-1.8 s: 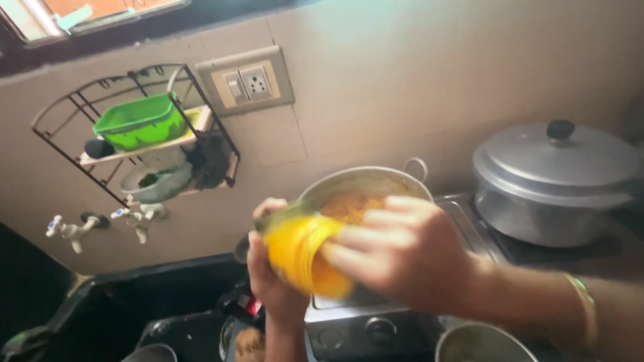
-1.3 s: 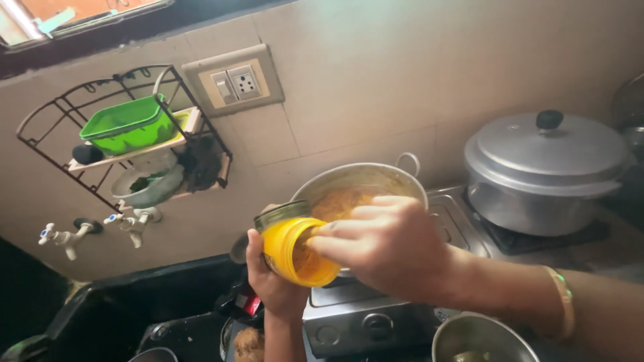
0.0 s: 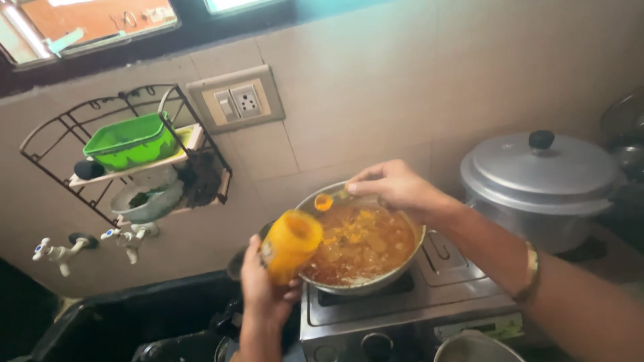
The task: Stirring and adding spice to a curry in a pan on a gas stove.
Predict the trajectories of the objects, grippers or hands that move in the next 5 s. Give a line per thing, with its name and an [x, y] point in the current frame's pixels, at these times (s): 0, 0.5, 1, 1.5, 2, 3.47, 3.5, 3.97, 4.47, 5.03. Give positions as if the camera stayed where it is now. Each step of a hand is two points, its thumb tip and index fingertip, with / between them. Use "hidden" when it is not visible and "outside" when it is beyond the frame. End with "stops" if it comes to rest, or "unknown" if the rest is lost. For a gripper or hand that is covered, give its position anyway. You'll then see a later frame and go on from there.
yellow spice jar: [290, 245] [271, 301] [301, 238] [345, 177] [349, 192] [425, 211] [424, 211] outside hidden hidden
dark jar lid: hidden [258, 260] [280, 209] [328, 145] [336, 163] [448, 173] [443, 169] hidden hidden hidden
small spice spoon: [330, 199] [358, 189] [387, 178] [421, 172] [418, 175] hidden hidden hidden hidden hidden
black-handled metal ladle: hidden hidden outside outside outside outside outside outside outside [493, 356]
metal pan tongs: hidden hidden hidden hidden hidden hidden hidden hidden outside [329, 353]
left hand: [260, 236]/[296, 240] [225, 275]/[261, 260] [250, 217]/[271, 204] [336, 147]/[310, 141] [343, 166]/[318, 159] [393, 198]/[418, 200] [393, 195]/[417, 194] [287, 255]/[290, 249] [324, 307]/[319, 320] outside/[303, 358]
right hand: [350, 189]/[347, 190] [360, 190]/[355, 185] [404, 174]/[404, 166] [439, 170]/[442, 164] [434, 176]/[436, 170] [426, 181]/[425, 171] [425, 175]/[427, 168] outside unknown

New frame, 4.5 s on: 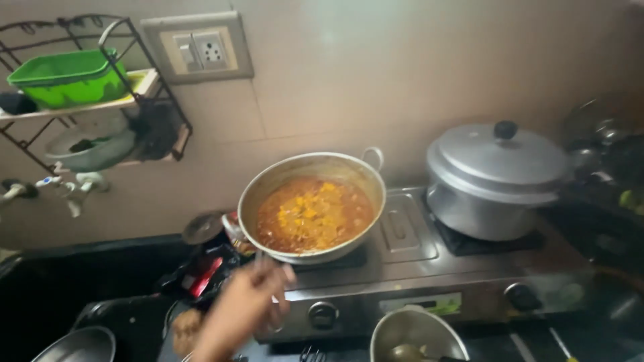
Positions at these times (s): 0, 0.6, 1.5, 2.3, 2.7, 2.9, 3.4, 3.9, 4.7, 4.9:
black-handled metal ladle: [418, 355] [442, 313] [308, 188] [291, 219] [278, 177] [260, 182] [343, 190] [312, 168] [303, 200] [320, 220]
metal pan tongs: [312, 355] [294, 317] [278, 285] [273, 286] [277, 285] [275, 284] [273, 285] [273, 283] [264, 280] [264, 280]
left hand: [287, 273]/[282, 286] [267, 335]/[268, 324] [268, 309]/[264, 313] [267, 308]/[264, 301] [270, 312]/[265, 304] [269, 311]/[265, 304] [266, 309]/[262, 304] [264, 306]/[261, 301] [254, 305]/[256, 298] [254, 304]/[256, 298]

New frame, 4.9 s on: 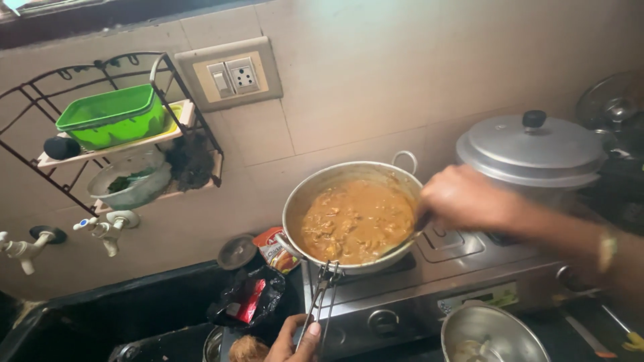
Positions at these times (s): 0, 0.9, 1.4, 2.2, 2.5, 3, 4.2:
black-handled metal ladle: [411, 234] [393, 206] [353, 182] [396, 190] [326, 202] [409, 189] [370, 191]
right hand: [436, 218]/[410, 217] [417, 195]/[412, 185] [371, 180]/[374, 174] [420, 173]/[407, 177] [355, 179]/[341, 183] [419, 172]/[426, 166] [383, 186]/[383, 178]

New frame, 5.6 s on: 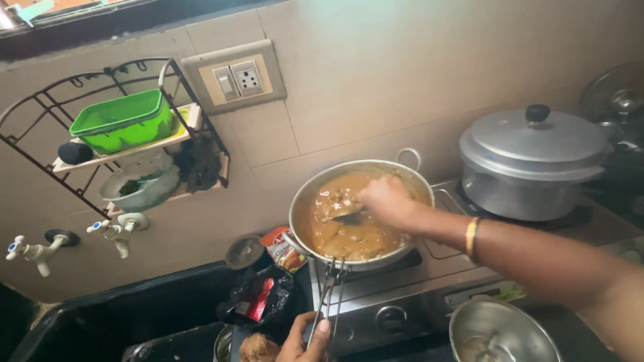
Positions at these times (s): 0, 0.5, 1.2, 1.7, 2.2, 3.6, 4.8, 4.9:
black-handled metal ladle: [347, 211] [417, 193] [365, 171] [346, 227] [381, 164] [360, 222] [356, 233] [361, 224]
right hand: [375, 207]/[374, 204] [423, 178]/[431, 169] [385, 168]/[381, 164] [369, 200]/[353, 204] [405, 156]/[398, 156] [391, 205]/[390, 201] [375, 217]/[380, 228] [377, 209]/[382, 219]

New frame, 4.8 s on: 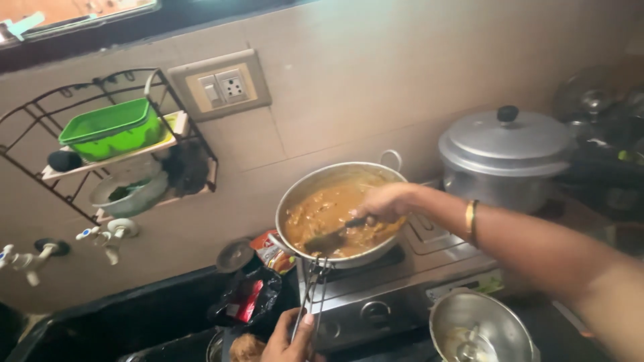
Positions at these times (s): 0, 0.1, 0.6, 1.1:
black-handled metal ladle: [340, 232] [344, 224] [382, 183] [357, 182]
left hand: [311, 319]/[312, 316] [308, 318]/[310, 315] [309, 306]/[307, 309] [308, 320]/[305, 316]
right hand: [358, 216]/[363, 228] [359, 209]/[365, 218] [410, 177]/[403, 170] [375, 179]/[372, 170]

